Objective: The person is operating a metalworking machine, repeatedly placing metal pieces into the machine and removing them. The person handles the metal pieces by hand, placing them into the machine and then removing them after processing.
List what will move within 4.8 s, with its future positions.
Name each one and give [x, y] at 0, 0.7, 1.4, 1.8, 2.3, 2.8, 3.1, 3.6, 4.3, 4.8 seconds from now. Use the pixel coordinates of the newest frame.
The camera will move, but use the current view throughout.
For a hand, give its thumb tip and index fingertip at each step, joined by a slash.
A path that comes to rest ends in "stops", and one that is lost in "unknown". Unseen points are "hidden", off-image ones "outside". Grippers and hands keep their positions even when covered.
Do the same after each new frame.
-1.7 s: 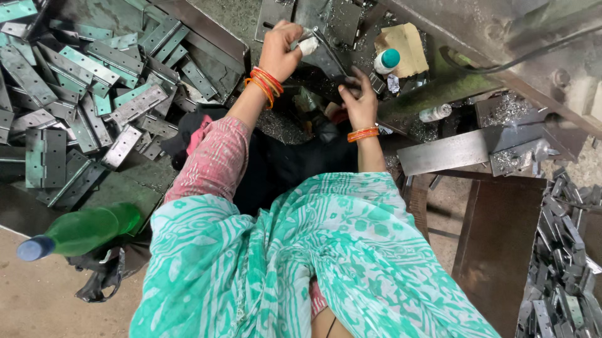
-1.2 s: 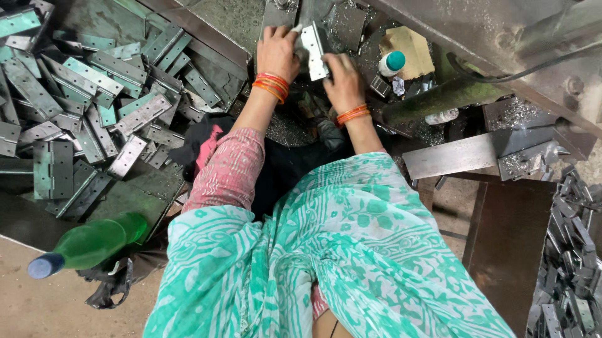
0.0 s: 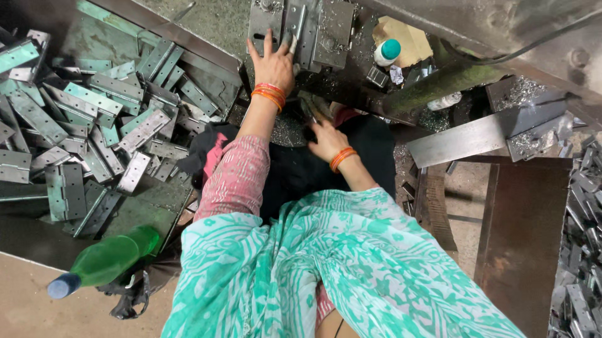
steel hinge: [300, 30] [301, 24] [304, 25] [308, 16] [308, 7] [308, 10] [301, 3] stops
bent machine lever with black grip: [309, 115] [310, 114] [310, 118] [311, 128] [315, 111] [315, 128] [314, 117] [305, 101] [302, 101] [305, 105]
left hand: [287, 62]/[292, 40] [293, 50]/[295, 34] [297, 46]/[297, 33] [304, 35]/[304, 20] [304, 34]/[301, 24] [311, 30]/[308, 16] [290, 51]/[287, 24] [191, 142]/[163, 150] [187, 158]/[169, 143] [184, 149]/[160, 143]
right hand: [310, 144]/[311, 124] [313, 141]/[314, 123] [311, 144]/[314, 128] [308, 149]/[305, 131] [318, 131]/[320, 113] [311, 151]/[308, 133] [318, 132]/[315, 115] [320, 121]/[319, 106] [317, 123]/[317, 108] [313, 126]/[313, 111]

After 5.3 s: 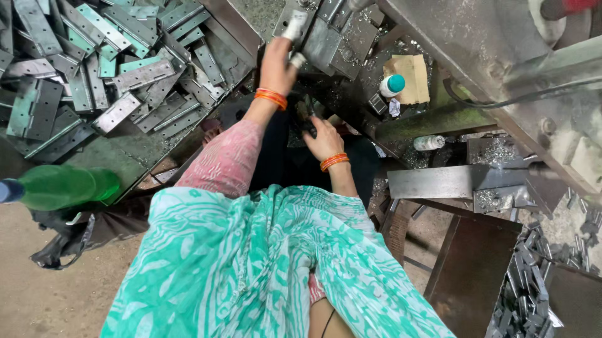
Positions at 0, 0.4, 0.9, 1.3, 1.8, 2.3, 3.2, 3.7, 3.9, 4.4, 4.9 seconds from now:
steel hinge: [300, 28] [322, 47] [326, 34] [330, 32] [329, 35] [332, 36] stops
bent machine lever with black grip: [309, 111] [309, 115] [311, 110] [311, 110] [310, 121] [309, 124] [312, 124] [313, 116] [311, 124] [313, 115] [309, 127]
left hand: [302, 61]/[291, 35] [319, 85]/[316, 59] [323, 85]/[312, 54] [319, 64]/[315, 50] [320, 57]/[320, 45] [325, 58]/[321, 43] [322, 58]/[324, 47] [321, 59]/[323, 49] [322, 62]/[325, 48] [320, 61]/[324, 49] [320, 58]/[320, 50]
right hand: [305, 133]/[312, 118] [304, 136]/[312, 122] [306, 129]/[314, 119] [308, 134]/[315, 121] [301, 147]/[308, 127] [302, 147]/[308, 126] [302, 148]/[307, 130] [311, 138]/[313, 122] [302, 150]/[307, 132] [312, 136]/[315, 122] [299, 145]/[303, 129]

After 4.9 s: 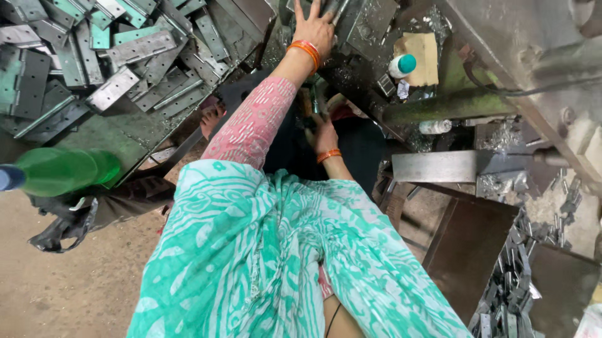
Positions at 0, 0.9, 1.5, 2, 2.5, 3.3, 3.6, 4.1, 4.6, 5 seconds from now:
steel hinge: [341, 12] [346, 5] outside [346, 5] outside outside [333, 13] [333, 14] [339, 44] [349, 36]
bent machine lever with black grip: [314, 107] [315, 110] [322, 94] [315, 108] [315, 105] [316, 96] [317, 93] [317, 93] [319, 99] [319, 99]
left hand: [328, 32]/[328, 23] [334, 19]/[335, 12] [344, 12]/[343, 5] [335, 20]/[335, 13] [338, 4]/outside [334, 14]/outside [316, 47]/[309, 42] [317, 44]/[317, 31] [309, 37]/[311, 25] [312, 25]/outside
right hand: [304, 126]/[308, 109] [306, 124]/[312, 106] [315, 112]/[321, 101] [304, 131]/[308, 111] [306, 126]/[309, 109] [307, 120]/[312, 103] [307, 119]/[311, 102] [304, 119]/[311, 103] [338, 77]/[358, 58] [359, 64]/[366, 58]

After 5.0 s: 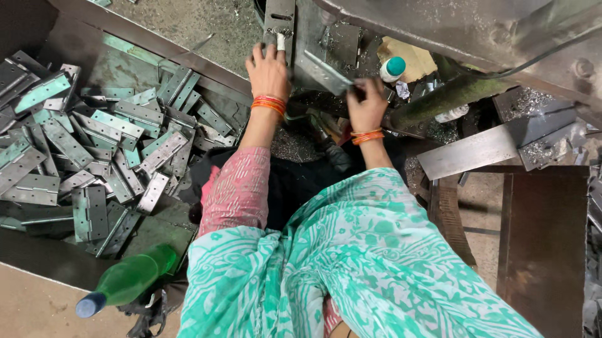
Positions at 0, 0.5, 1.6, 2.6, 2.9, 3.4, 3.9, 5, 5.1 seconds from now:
steel hinge: [326, 73] [307, 60] [311, 39] [311, 36] [313, 31] stops
steel hinge: hidden hidden hidden hidden hidden hidden hidden [200, 104] [222, 80]
bent machine lever with black grip: [323, 134] [316, 115] [321, 143] [323, 137] [324, 129] [326, 140] [315, 116] [315, 121] [316, 123]
left hand: [294, 72]/[287, 52] [300, 91]/[300, 71] [310, 68]/[305, 56] [314, 64]/[309, 53] [314, 52]/[309, 37] [313, 50]/[310, 35] [223, 128]/[212, 117] [205, 107]/[182, 94] [228, 82]/[204, 68]
right hand: [347, 90]/[352, 82] [318, 127]/[318, 104] [320, 169]/[318, 150] [324, 162]/[324, 143] [329, 154]/[330, 136] [325, 162]/[325, 142] [330, 137]/[329, 121] [324, 146]/[324, 131] [324, 147]/[323, 132]

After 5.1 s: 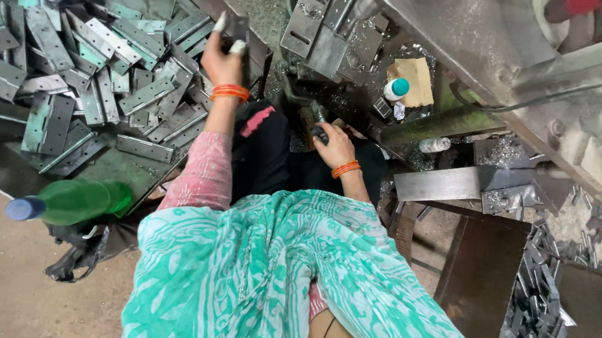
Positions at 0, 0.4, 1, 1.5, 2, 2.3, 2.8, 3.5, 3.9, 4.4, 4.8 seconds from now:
steel hinge: [237, 39] [324, 53] [332, 41] [337, 40] [339, 37] [342, 35] [342, 37] [342, 30] [344, 27] [328, 53] [329, 52]
bent machine lever with black grip: [315, 113] [318, 121] [318, 123] [319, 126] [315, 137] [321, 119] [315, 135] [314, 137] [316, 128] [316, 120] [318, 117]
left hand: [243, 43]/[223, 20] [326, 97]/[326, 66] [333, 74]/[335, 48] [328, 69]/[323, 63] [330, 61]/[327, 55] [332, 54]/[332, 46] [333, 54]/[333, 41] [331, 45]/[331, 39] [328, 43]/[329, 36] [311, 83]/[307, 79] [319, 70]/[317, 62]
right hand: [315, 139]/[318, 125] [313, 140]/[319, 124] [314, 152]/[317, 136] [317, 150]/[321, 134] [307, 161]/[310, 143] [320, 143]/[327, 128] [306, 159]/[309, 140] [305, 160]/[311, 141] [311, 154]/[315, 136] [315, 142]/[319, 126] [311, 136]/[320, 121]

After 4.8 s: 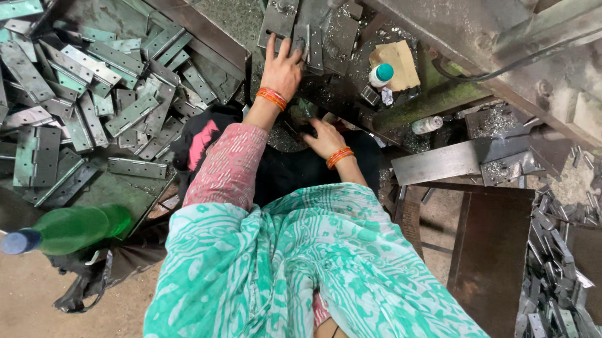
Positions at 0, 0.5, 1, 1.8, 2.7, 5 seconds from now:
steel hinge: [309, 47] [332, 62] [310, 47] [313, 42] [315, 31] [321, 12]
left hand: [301, 66]/[298, 59] [307, 53]/[305, 46] [303, 75]/[299, 54] [303, 70]/[306, 52] [310, 53]/[306, 42] [226, 81]/[225, 70]
right hand: [302, 133]/[309, 118] [342, 76]/[354, 64] [310, 85]/[310, 70] [310, 140]/[317, 121] [310, 148]/[314, 129] [319, 124]/[320, 108]

